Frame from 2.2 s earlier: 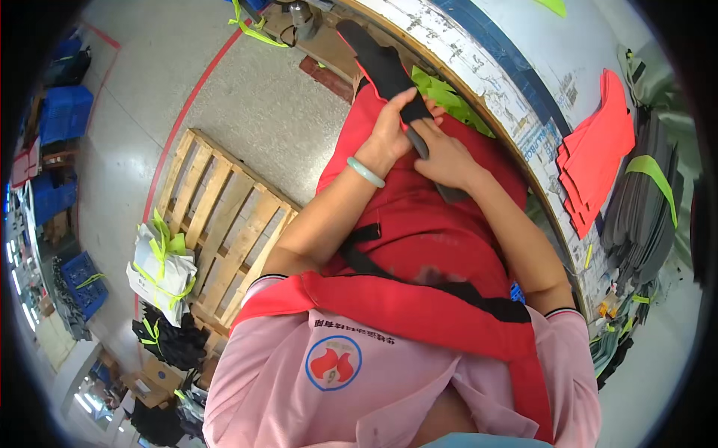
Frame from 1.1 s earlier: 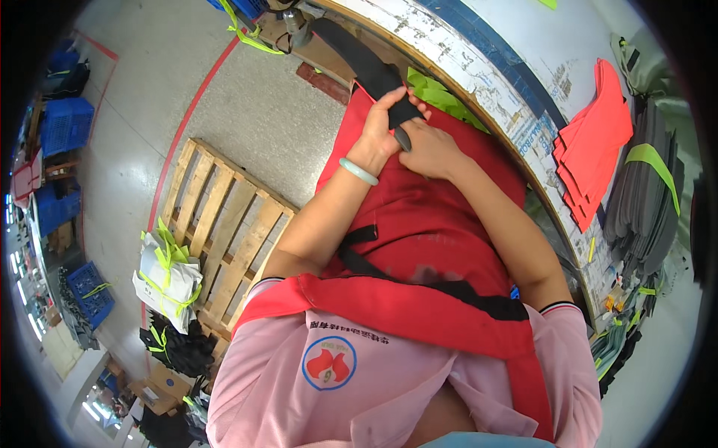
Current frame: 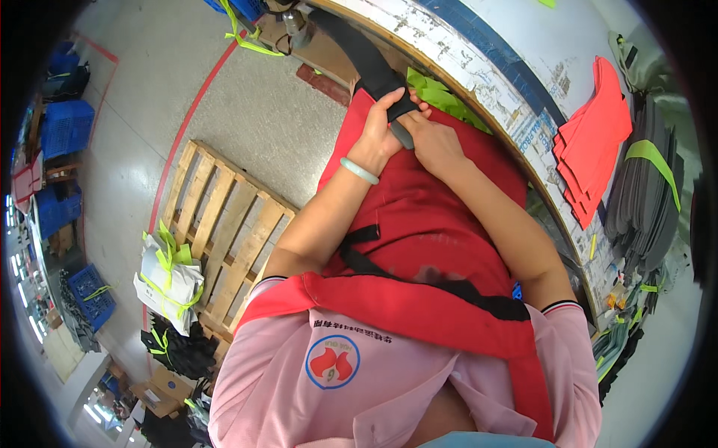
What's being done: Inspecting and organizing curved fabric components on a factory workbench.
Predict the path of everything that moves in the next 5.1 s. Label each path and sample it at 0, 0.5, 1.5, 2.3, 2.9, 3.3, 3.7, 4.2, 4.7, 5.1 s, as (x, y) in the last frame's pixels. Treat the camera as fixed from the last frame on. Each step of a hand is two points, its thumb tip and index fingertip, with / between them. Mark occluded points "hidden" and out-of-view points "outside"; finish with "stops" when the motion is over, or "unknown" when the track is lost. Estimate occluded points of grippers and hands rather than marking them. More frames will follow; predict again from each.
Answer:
black and red curved fabric sleeve: (369, 64) (363, 63) (373, 63) (290, 75) (531, 58) (492, 41) (390, 47) (326, 62) (303, 63) (304, 69)
gray curved foam strip: (402, 134) (399, 132) (393, 130) (362, 147) hidden hidden hidden hidden hidden hidden
left hand: (401, 89)/(416, 93) (401, 90)/(412, 93) (390, 90)/(409, 91) (339, 119)/(352, 113) (464, 202)/(456, 228) (469, 168)/(464, 186) (455, 167)/(453, 142) (399, 94)/(405, 92) (384, 99)/(383, 94) (420, 149)/(418, 130)
right hand: (420, 137)/(404, 123) (412, 128)/(404, 123) (406, 140)/(400, 123) (408, 168)/(397, 150) (521, 47)/(486, 47) (482, 42)/(454, 43) (414, 81)/(383, 89) (423, 140)/(407, 116) (454, 127)/(446, 134) (430, 140)/(439, 148)

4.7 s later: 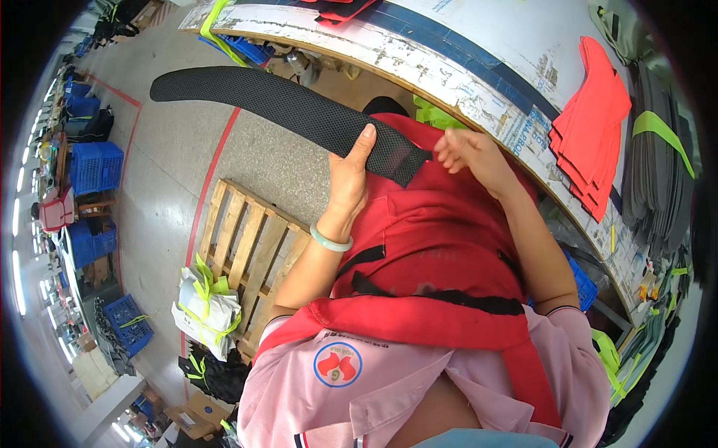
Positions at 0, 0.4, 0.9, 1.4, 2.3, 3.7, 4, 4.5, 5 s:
black and red curved fabric sleeve: (297, 110) (302, 113) (352, 148) (344, 149) (318, 106) (416, 218) (441, 213) (430, 210) (401, 212)
small yellow-handled needle tool: (613, 237) (613, 237) (613, 237) (613, 237) (613, 237) (613, 237) (609, 221) (506, 193) (475, 194)
left hand: (371, 130)/(371, 125) (414, 169)/(411, 152) (332, 119)/(342, 115) (291, 94)/(296, 91) (353, 64)/(346, 73) (469, 183)/(466, 191) (495, 188)/(497, 187) (482, 193)/(489, 186) (456, 201)/(463, 193)
right hand: (443, 143)/(439, 151) (422, 160)/(433, 165) (419, 192)/(427, 190) (419, 203)/(430, 202) (428, 145)/(421, 134) (613, 219)/(616, 216) (607, 212)/(608, 214) (516, 199)/(508, 192) (478, 202)/(474, 200)

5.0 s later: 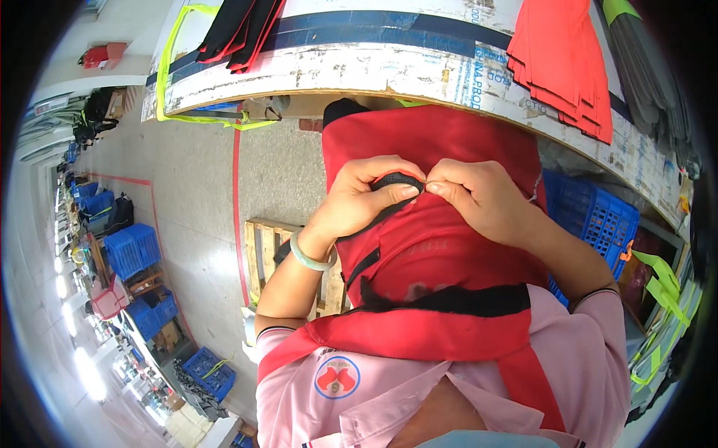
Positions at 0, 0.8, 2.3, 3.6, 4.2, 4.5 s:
black and red curved fabric sleeve: (359, 227) (311, 234) (368, 233) (284, 142) (290, 153) (303, 155)
small yellow-handled needle tool: (425, 184) (425, 187) hidden (634, 161) stops
left hand: (413, 195)/(420, 183) (417, 202)/(420, 188) (426, 177)/(433, 165) (369, 178)/(374, 174) (320, 144)/(339, 132) (356, 144)/(374, 136)
right hand: (435, 188)/(432, 187) (438, 189)/(439, 189) (629, 127)/(630, 121) (375, 178)/(383, 179) (389, 152)/(384, 147) (395, 147)/(388, 148)

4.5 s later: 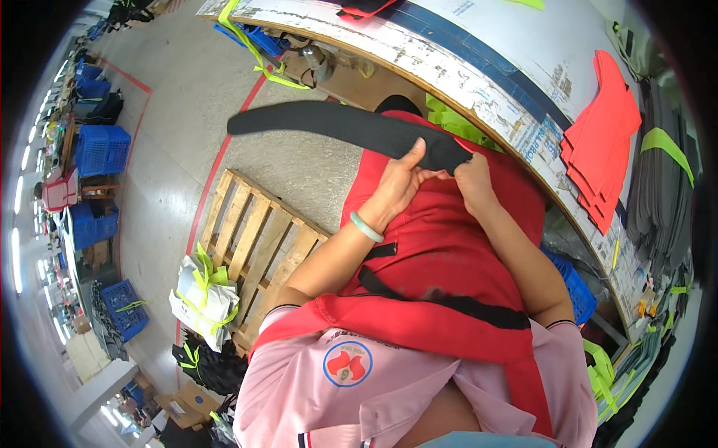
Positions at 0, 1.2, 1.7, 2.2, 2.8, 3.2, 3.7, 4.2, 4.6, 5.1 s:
black and red curved fabric sleeve: (353, 124) (366, 132) (366, 72) (388, 10) outside outside outside stops
black and red curved fabric sleeve: (602, 123) (602, 123) (602, 123) (602, 123) (602, 123) (602, 123) (602, 123) (539, 102) (496, 115) (492, 152)
left hand: (415, 139)/(431, 141) (431, 154)/(435, 148) (442, 175)/(445, 169) (412, 149)/(405, 117) outside outside (300, 42)/(311, 44) (508, 143)/(515, 153) (513, 163)/(518, 158) (450, 66)/(455, 65)
right hand: (444, 159)/(436, 157) (460, 167)/(452, 157) (450, 162)/(447, 162) (431, 166)/(432, 168) (503, 116)/(504, 116) unknown

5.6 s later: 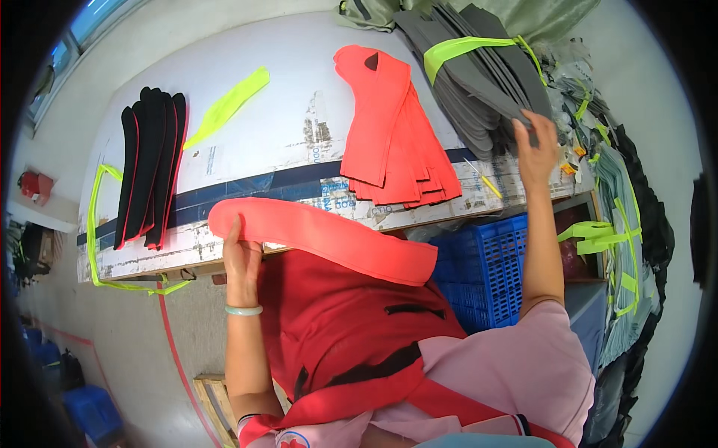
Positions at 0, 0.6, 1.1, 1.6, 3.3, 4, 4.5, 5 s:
black and red curved fabric sleeve: (325, 234) (327, 232) (324, 233) (326, 221) (361, 250) (352, 246) (356, 247) (361, 242)
gray curved foam strip: (482, 76) (488, 81) (493, 73) hidden (352, 304) (344, 313) (347, 317) (356, 302)
left hand: (238, 218)/(242, 209) (241, 218)/(245, 208) (238, 217)/(245, 207) (218, 217)/(230, 204) (258, 291)/(272, 283) (278, 312)/(285, 296) (275, 308)/(285, 301) (278, 298)/(290, 290)
right hand: (516, 124)/(524, 111) (528, 142)/(531, 130) (573, 118)/(596, 124) unknown

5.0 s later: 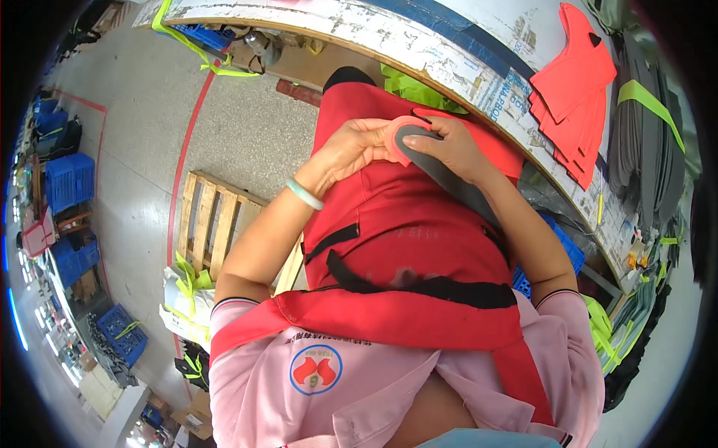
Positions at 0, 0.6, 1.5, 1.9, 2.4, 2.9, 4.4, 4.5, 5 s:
black and red curved fabric sleeve: (488, 146) (485, 145) (478, 150) (481, 140) (477, 132) (406, 93) (331, 87) (329, 89) (321, 88)
gray curved foam strip: (466, 193) (466, 196) (457, 203) (466, 190) (431, 164) (471, 177) (433, 184) (434, 195) (434, 174)
left hand: (390, 127)/(406, 130) (403, 143)/(412, 142) (400, 148)/(412, 143) (405, 136)/(407, 134) (404, 135)/(405, 134) (411, 145)/(413, 136) (366, 83)/(373, 83) (359, 86)/(367, 86) (366, 83)/(373, 82)
right hand: (410, 142)/(406, 140) (410, 152)/(406, 133) (403, 156)/(405, 151) (422, 146)/(429, 142) (419, 143)/(425, 137) (417, 104)/(418, 99) (379, 143)/(366, 116) (385, 155)/(372, 125) (377, 133)/(375, 121)

